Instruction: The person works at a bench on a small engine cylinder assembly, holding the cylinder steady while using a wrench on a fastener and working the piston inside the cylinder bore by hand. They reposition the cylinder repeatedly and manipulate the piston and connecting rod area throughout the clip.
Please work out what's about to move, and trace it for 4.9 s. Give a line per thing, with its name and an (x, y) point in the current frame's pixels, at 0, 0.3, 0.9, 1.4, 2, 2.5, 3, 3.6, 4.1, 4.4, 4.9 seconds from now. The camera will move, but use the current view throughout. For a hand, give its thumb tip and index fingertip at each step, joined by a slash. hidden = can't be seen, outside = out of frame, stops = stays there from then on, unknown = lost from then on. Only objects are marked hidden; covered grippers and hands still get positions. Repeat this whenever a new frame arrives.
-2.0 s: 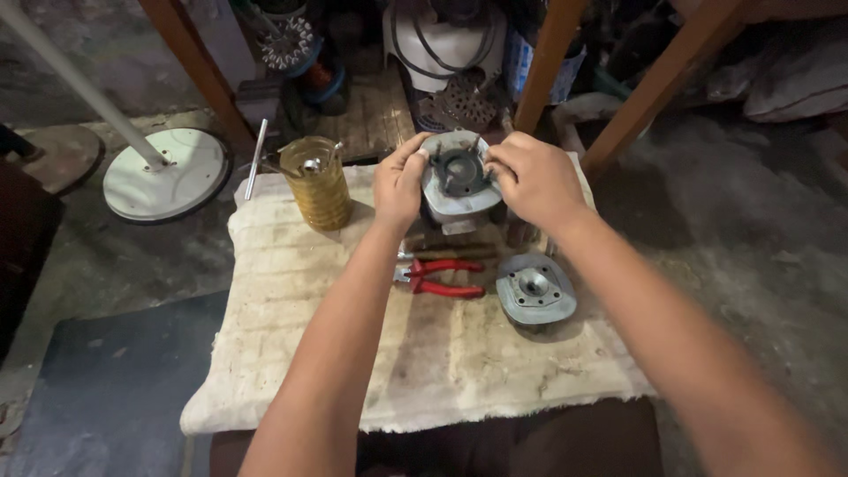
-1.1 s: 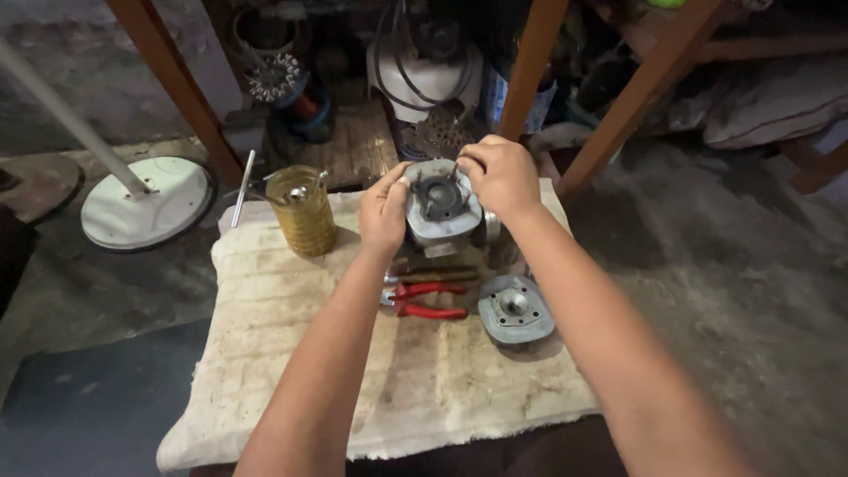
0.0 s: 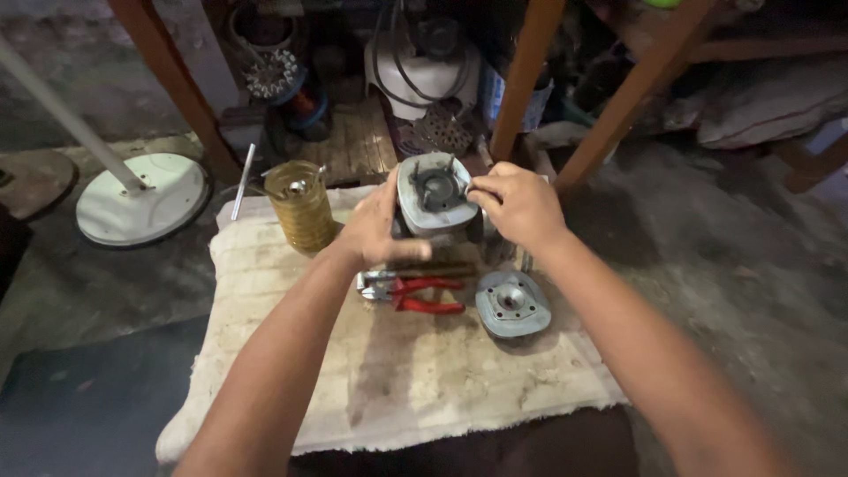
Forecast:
reddish-brown sandpaper strip: (472, 189) (480, 198) (487, 167) (485, 162) (476, 171) hidden hidden (485, 159) (480, 196) (471, 196) (486, 224)
left hand: (428, 252)/(403, 161) (425, 227)/(415, 180) (416, 233)/(408, 187) (418, 228)/(410, 185) (418, 228)/(409, 183) (415, 220)/(405, 186) (418, 229)/(409, 189) (411, 226)/(412, 193) stops
right hand: (472, 196)/(472, 189) (481, 211)/(479, 201) (480, 195)/(484, 185) (469, 177)/(491, 177) (465, 175)/(486, 174) (467, 180)/(476, 173) (473, 198)/(478, 192) (469, 187)/(476, 182) (468, 189)/(475, 179) (462, 190)/(459, 176) (468, 187)/(467, 176)

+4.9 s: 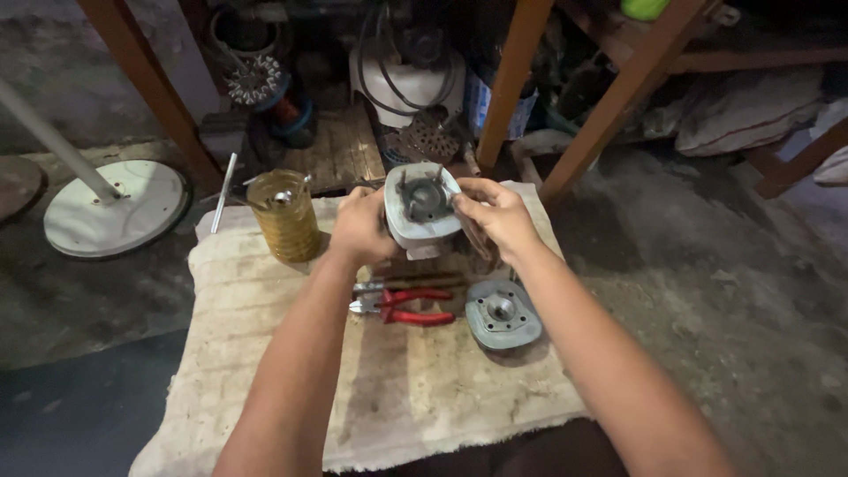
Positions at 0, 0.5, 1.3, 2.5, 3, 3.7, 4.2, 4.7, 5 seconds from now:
reddish-brown sandpaper strip: (473, 232) (455, 201) (462, 193) hidden hidden hidden hidden hidden hidden
right hand: (455, 195)/(454, 184) (440, 161)/(436, 163) (455, 197)/(456, 181) (448, 209)/(446, 202) (438, 210)/(438, 211) (434, 216)/(438, 218) (458, 210)/(460, 214) (475, 218)/(471, 209) (450, 218)/(447, 210)

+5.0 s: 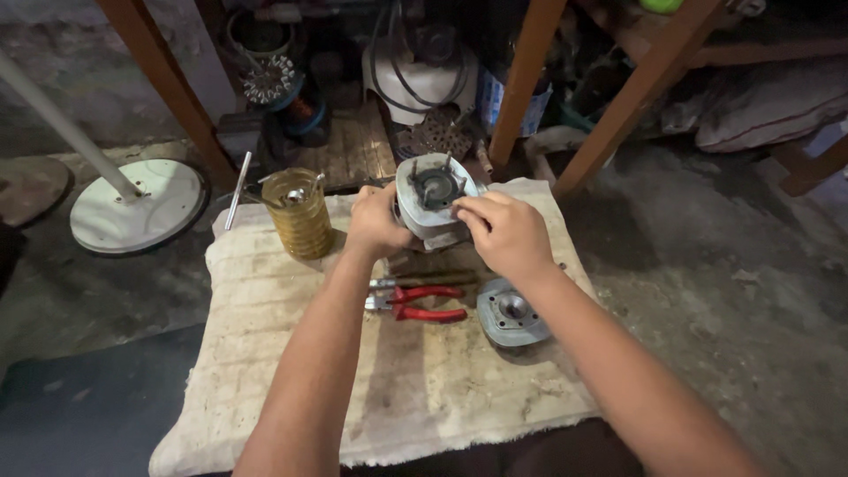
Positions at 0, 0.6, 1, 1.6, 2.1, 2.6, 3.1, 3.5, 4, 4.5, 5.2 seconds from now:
reddish-brown sandpaper strip: hidden hidden hidden hidden (486, 229) (443, 187) (458, 185) (429, 177) (398, 186) (402, 179) (419, 210)
left hand: (418, 241)/(408, 194) (415, 231)/(410, 190) (416, 237)/(409, 192) (418, 233)/(410, 187) (416, 235)/(409, 192) (424, 237)/(413, 186) (438, 195)/(428, 187) (434, 178)/(436, 175) (391, 175)/(396, 183) (399, 180)/(401, 184) (417, 215)/(408, 181)
right hand: (462, 215)/(459, 207) (450, 219)/(453, 212) (451, 219)/(452, 214) (430, 231)/(429, 230) (486, 199)/(482, 191) (449, 157)/(439, 146) (458, 155)/(446, 146) (452, 148)/(448, 145) (450, 171)/(446, 165) stops

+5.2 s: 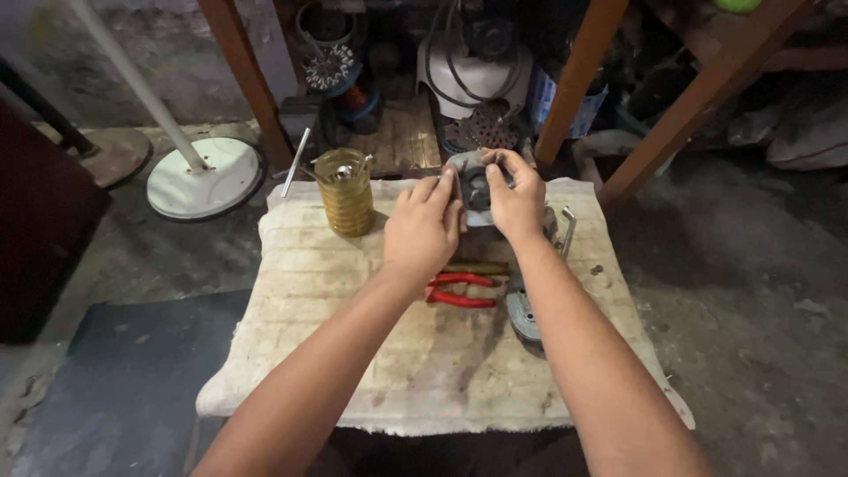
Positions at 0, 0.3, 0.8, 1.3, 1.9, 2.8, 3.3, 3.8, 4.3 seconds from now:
reddish-brown sandpaper strip: (458, 201) (464, 219) (460, 215) (458, 215) (458, 226) (462, 225) (463, 216) (465, 227) hidden
left hand: (456, 206)/(450, 171) (464, 249)/(447, 182) (452, 275)/(447, 181) (447, 277)/(448, 182) (437, 273)/(452, 192) (432, 271)/(451, 189) (451, 269)/(443, 178) (452, 279)/(451, 186) (459, 247)/(433, 182)

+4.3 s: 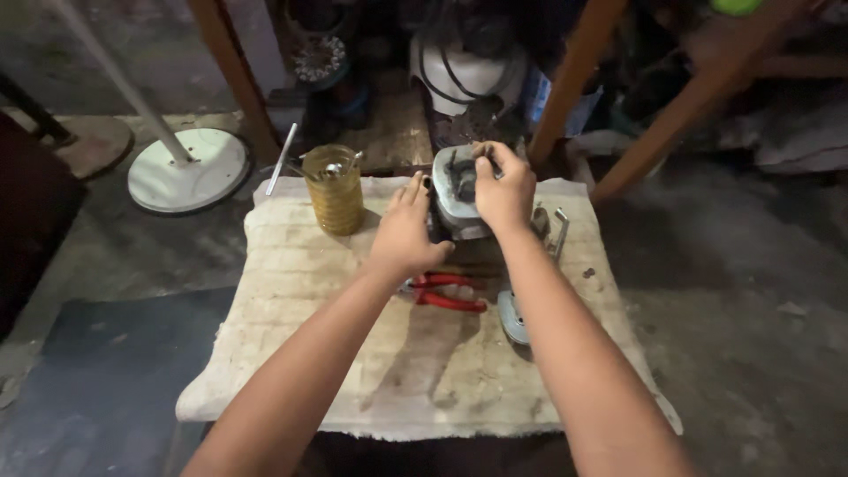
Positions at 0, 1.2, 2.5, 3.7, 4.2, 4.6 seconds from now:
reddish-brown sandpaper strip: hidden (449, 199) (455, 200) (411, 155) (459, 155) (459, 154)
left hand: (450, 246)/(425, 180) (446, 195)/(435, 170) (482, 263)/(444, 183) (411, 163)/(410, 153) (454, 159)/(436, 148) (448, 165)/(442, 158)

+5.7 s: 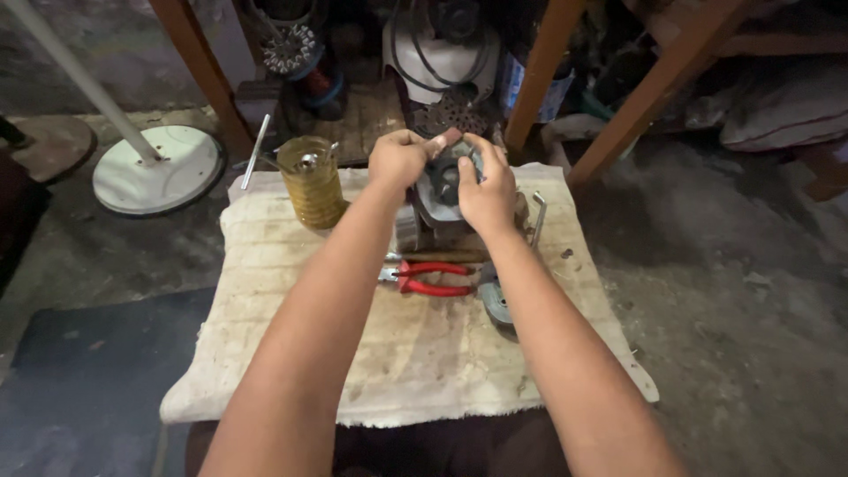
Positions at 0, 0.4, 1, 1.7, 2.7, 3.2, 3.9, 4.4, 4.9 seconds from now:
reddish-brown sandpaper strip: (447, 139) (435, 147) (434, 149) (435, 149) (425, 160) (426, 128) (440, 146) (433, 147) (443, 151)
left hand: (438, 145)/(426, 157) (435, 151)/(432, 151) (434, 152)/(429, 154) (436, 154)/(437, 150) (419, 183)/(427, 139) (416, 130)/(413, 119) (443, 140)/(435, 146) (423, 131)/(435, 141) (422, 144)/(433, 142)
right hand: (463, 161)/(468, 138) (464, 161)/(469, 138) (466, 162)/(469, 138) (464, 161)/(469, 138) (463, 158)/(468, 137) (463, 159)/(468, 137) (452, 160)/(457, 149) (441, 148)/(445, 139) (453, 147)/(460, 131)

